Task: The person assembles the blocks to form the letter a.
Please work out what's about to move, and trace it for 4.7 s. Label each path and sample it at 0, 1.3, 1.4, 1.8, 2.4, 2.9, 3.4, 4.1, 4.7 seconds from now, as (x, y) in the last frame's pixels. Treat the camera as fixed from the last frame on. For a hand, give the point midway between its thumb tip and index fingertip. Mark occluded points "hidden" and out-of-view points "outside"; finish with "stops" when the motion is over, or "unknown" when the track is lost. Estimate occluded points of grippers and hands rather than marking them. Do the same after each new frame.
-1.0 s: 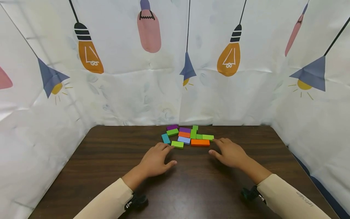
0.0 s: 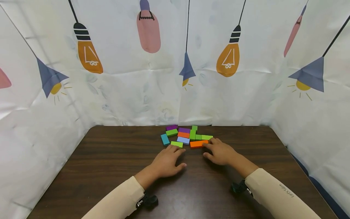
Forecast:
left hand: (180, 158) (192, 162) stops
right hand: (199, 151) (196, 153) (196, 152) (196, 154) (197, 140) (194, 139) (193, 139) (194, 139) (195, 136)

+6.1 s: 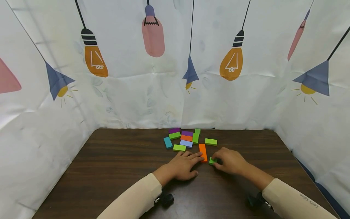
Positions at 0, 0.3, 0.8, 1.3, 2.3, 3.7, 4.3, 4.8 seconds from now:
small green square block: (212, 161) (211, 163) (206, 165) stops
light blue block: (186, 144) (186, 144) (186, 144) (186, 144) (186, 144) (191, 145) stops
left hand: (197, 167) (197, 167) (197, 167) (197, 167) (197, 167) (187, 152) (190, 152) (190, 152)
right hand: (209, 164) (207, 168) (205, 169) (202, 170) (198, 159) unknown

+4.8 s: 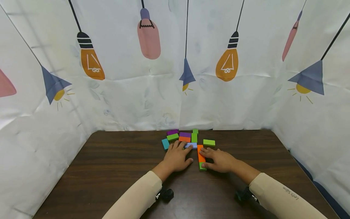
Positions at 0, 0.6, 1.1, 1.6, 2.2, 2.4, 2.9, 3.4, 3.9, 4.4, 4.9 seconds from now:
short red-orange block: (185, 139) (185, 139) (184, 140) (180, 140) (178, 142) stops
green rectangular block: (173, 137) (173, 137) (172, 137) (167, 137) stops
left hand: (188, 154) (187, 151) (182, 148) (177, 148) (175, 151) stops

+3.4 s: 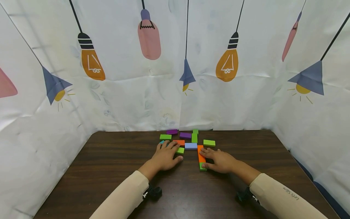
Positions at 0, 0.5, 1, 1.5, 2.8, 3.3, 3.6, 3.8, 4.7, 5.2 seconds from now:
lime green rectangular block: (180, 150) (180, 151) (179, 154) (178, 153) (193, 173) (198, 179) (199, 180) (199, 180) (201, 180) (203, 179)

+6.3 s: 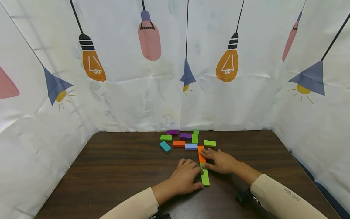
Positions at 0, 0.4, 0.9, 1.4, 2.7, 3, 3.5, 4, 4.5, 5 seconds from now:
teal block: (165, 147) (165, 147) (165, 147) (165, 147) (165, 150) (166, 150) (165, 153) (173, 155) (182, 159) (186, 163)
left hand: (199, 182) (199, 182) (188, 170) (172, 159) (160, 155) (159, 155) (158, 156) (167, 159) (175, 162) (180, 165)

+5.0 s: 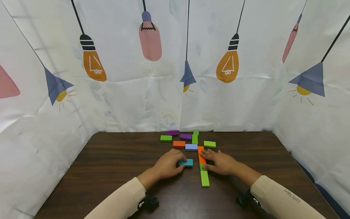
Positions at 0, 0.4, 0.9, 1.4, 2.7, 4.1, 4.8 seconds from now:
teal block: (186, 163) (189, 164) (191, 166) stops
left hand: (180, 166) (183, 168) (185, 170) (187, 171) (179, 161) (162, 146) (160, 147)

